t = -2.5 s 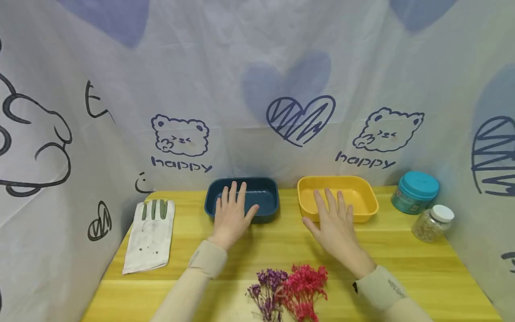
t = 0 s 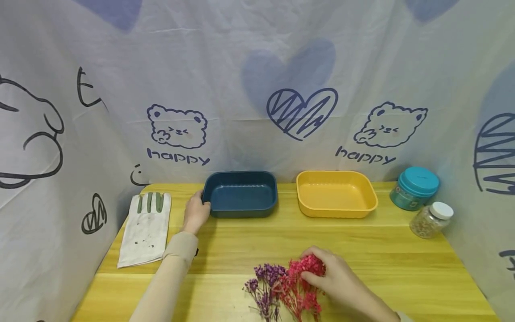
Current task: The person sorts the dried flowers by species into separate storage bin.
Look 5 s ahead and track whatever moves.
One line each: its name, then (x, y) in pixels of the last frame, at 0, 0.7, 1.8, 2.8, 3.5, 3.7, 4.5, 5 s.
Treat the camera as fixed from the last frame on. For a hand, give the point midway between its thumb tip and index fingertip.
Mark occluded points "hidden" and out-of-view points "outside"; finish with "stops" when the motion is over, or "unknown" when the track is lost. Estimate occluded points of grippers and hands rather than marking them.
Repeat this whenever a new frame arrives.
red dried flower sprig: (307, 275) (309, 256) (269, 197) (236, 186) (229, 186) (228, 189) stops
right hand: (295, 261) (298, 237) (268, 189) (240, 177) (231, 177) (230, 179) (235, 174) (253, 173)

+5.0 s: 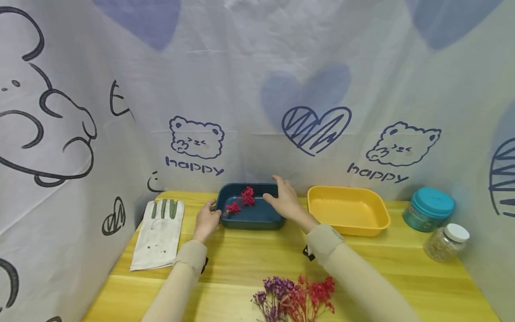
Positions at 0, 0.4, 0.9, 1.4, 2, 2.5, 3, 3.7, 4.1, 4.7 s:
red dried flower sprig: (320, 295) (320, 295) (320, 295) (320, 295) (320, 295) (319, 295) (328, 297) (331, 274) (321, 252) (301, 227)
right hand: (266, 184) (282, 197) (292, 214) (303, 239) (308, 269) (307, 280) (312, 280) (317, 258) (310, 238) (294, 214)

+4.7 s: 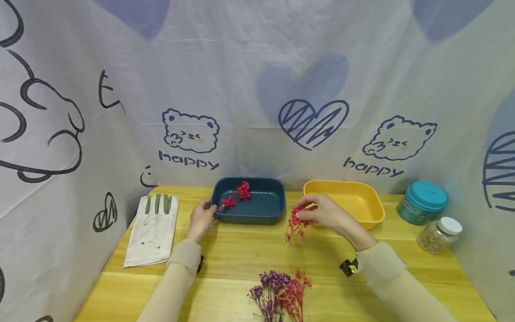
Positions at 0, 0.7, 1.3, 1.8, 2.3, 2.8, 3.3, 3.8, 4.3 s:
red dried flower sprig: (298, 223) (279, 201) (268, 196) (257, 196) (252, 201) stops
right hand: (291, 209) (277, 188) (268, 183) (257, 184) (253, 190) (250, 188) (258, 182) (275, 182) (286, 196)

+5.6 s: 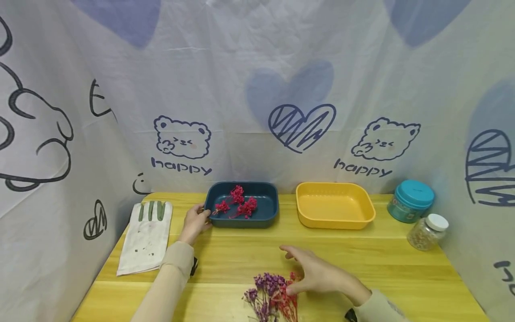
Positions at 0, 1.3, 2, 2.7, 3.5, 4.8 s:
red dried flower sprig: (286, 297) (293, 298) (304, 299) (301, 268) (279, 211) (260, 193)
right hand: (279, 260) (292, 288) (298, 274) (295, 247) (276, 197) (267, 181)

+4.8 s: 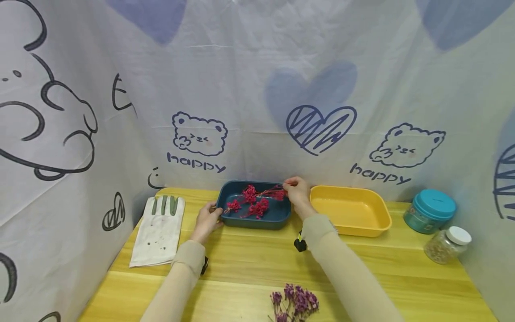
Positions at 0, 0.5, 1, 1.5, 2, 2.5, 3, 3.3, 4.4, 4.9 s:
red dried flower sprig: (274, 193) (271, 196) (277, 201) (281, 202) stops
purple dried flower sprig: (283, 303) (283, 303) (283, 303) (283, 303) (283, 303) (283, 303) (283, 303) (283, 303) (280, 294) (287, 266)
left hand: (221, 203) (221, 203) (220, 203) (218, 198) (241, 192) (269, 211) (279, 270) (278, 287) (281, 278) (284, 252)
right hand: (281, 182) (275, 184) (281, 184) (295, 188) (335, 189) (374, 199) (376, 211) (378, 214) stops

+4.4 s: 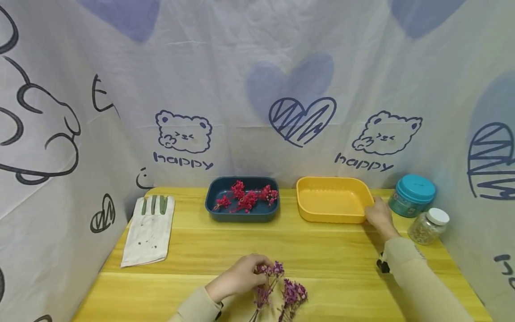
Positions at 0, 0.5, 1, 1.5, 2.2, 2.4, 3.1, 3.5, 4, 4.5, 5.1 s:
purple dried flower sprig: (268, 284) (273, 256) (284, 223) (294, 195) (309, 190) (309, 190) (320, 197) stops
left hand: (269, 268) (271, 243) (281, 214) (287, 188) (299, 182) (300, 182) (301, 182) (301, 184) (306, 212) (298, 248) (294, 281)

